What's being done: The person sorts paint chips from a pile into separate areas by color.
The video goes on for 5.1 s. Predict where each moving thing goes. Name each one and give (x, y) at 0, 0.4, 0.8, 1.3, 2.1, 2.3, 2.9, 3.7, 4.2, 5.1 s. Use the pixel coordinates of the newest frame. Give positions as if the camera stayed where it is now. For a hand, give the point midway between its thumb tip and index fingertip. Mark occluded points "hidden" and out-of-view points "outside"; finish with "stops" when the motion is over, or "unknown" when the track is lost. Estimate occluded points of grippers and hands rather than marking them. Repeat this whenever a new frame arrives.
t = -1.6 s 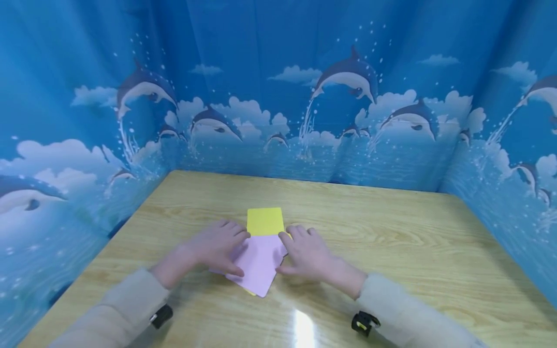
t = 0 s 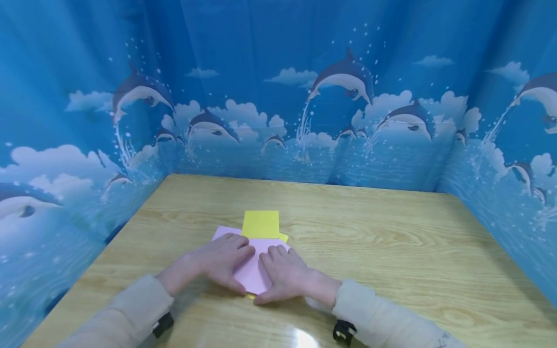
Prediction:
pink paint chip: (256, 266) (260, 262) (272, 257) (291, 249) (321, 235) (325, 232) (331, 230) stops
left hand: (251, 272) (254, 267) (263, 262) (280, 255) (309, 240) (314, 237) (323, 233) (326, 231) (308, 221) (264, 220)
right hand: (258, 280) (264, 272) (280, 261) (300, 254) (329, 240) (332, 236) (337, 235) (337, 235) (331, 223) (298, 214)

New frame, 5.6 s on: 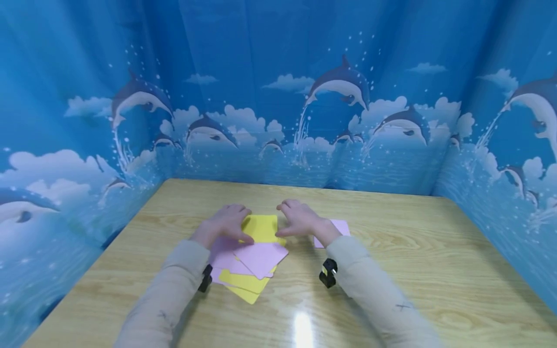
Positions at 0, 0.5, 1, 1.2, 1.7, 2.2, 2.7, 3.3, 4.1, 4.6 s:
yellow paint chip: (261, 229) (259, 229) (259, 230) (259, 232) (258, 233) (259, 233) (258, 234) (258, 234) (276, 236) (293, 242)
left hand: (251, 227) (254, 230) (254, 232) (252, 232) (252, 233) (254, 234) (253, 234) (254, 233) (275, 235) (287, 246)
right hand: (276, 221) (263, 228) (262, 231) (261, 232) (260, 232) (261, 232) (261, 234) (260, 235) (277, 238) (297, 246)

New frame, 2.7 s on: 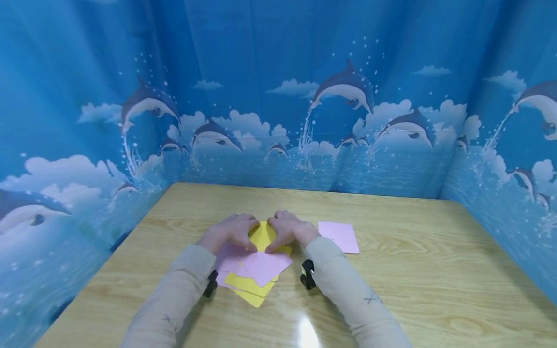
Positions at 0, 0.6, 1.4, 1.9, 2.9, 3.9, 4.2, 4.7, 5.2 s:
yellow paint chip: (263, 237) (263, 237) (281, 239) (298, 245) (339, 279) (341, 278) (337, 277) (330, 277) (330, 277)
left hand: (257, 237) (259, 236) (279, 238) (292, 249) (329, 283) (334, 285) (328, 278) (295, 259) (274, 260)
right hand: (266, 237) (265, 238) (281, 241) (302, 249) (345, 283) (347, 283) (345, 279) (327, 260) (307, 251)

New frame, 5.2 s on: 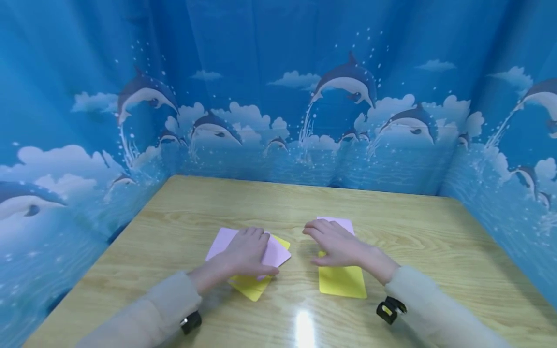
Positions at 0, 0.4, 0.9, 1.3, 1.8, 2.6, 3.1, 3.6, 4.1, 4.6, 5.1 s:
pink paint chip: (272, 254) (267, 255) (265, 255) (265, 256) (266, 257) (266, 259) (268, 258) (273, 250) (290, 243) (308, 238) (320, 234)
left hand: (272, 255) (262, 258) (263, 260) (261, 262) (264, 260) (263, 262) (264, 259) (268, 254) (282, 249) (297, 242) (308, 237)
right hand: (306, 246) (286, 243) (266, 250) (264, 253) (267, 256) (267, 258) (268, 256) (279, 251) (297, 246) (316, 240) (327, 237)

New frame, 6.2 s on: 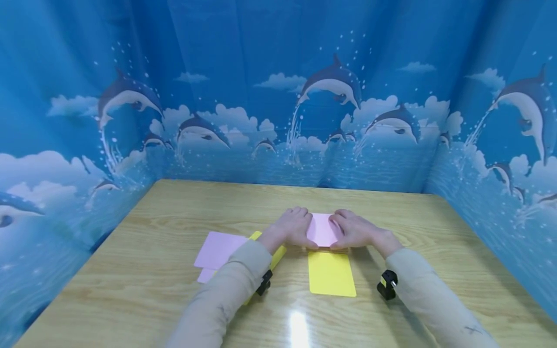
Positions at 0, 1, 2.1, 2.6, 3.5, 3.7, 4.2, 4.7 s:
yellow paint chip: (276, 255) (276, 255) (276, 255) (276, 255) (257, 258) (257, 256) (266, 249) (267, 245)
left hand: (314, 232) (315, 233) (288, 232) (269, 241) (257, 252) (258, 253) (259, 254) (258, 250)
right hand: (329, 232) (328, 234) (313, 230) (300, 234) (262, 265) (263, 264) (273, 257) (278, 255)

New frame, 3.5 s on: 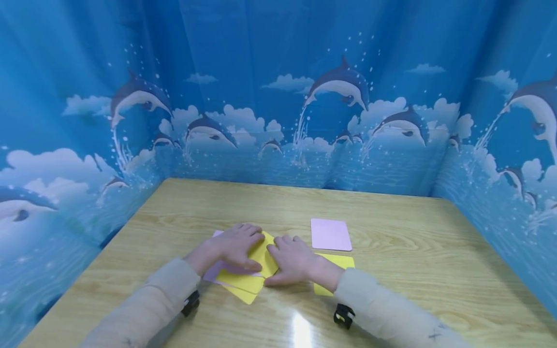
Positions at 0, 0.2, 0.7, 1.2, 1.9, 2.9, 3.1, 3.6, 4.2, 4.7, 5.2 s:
yellow paint chip: (265, 255) (264, 254) (272, 248) (273, 245) (272, 246) (278, 247) (284, 249) (304, 250) (330, 259) (335, 272) (335, 277)
left hand: (262, 252) (263, 252) (264, 254) (263, 250) (264, 249) (270, 247) (276, 248) (294, 252) (311, 263) (317, 276) (320, 281)
right hand: (267, 265) (268, 264) (278, 257) (283, 256) (278, 251) (288, 250) (292, 251) (314, 255) (336, 267) (343, 279) (344, 282)

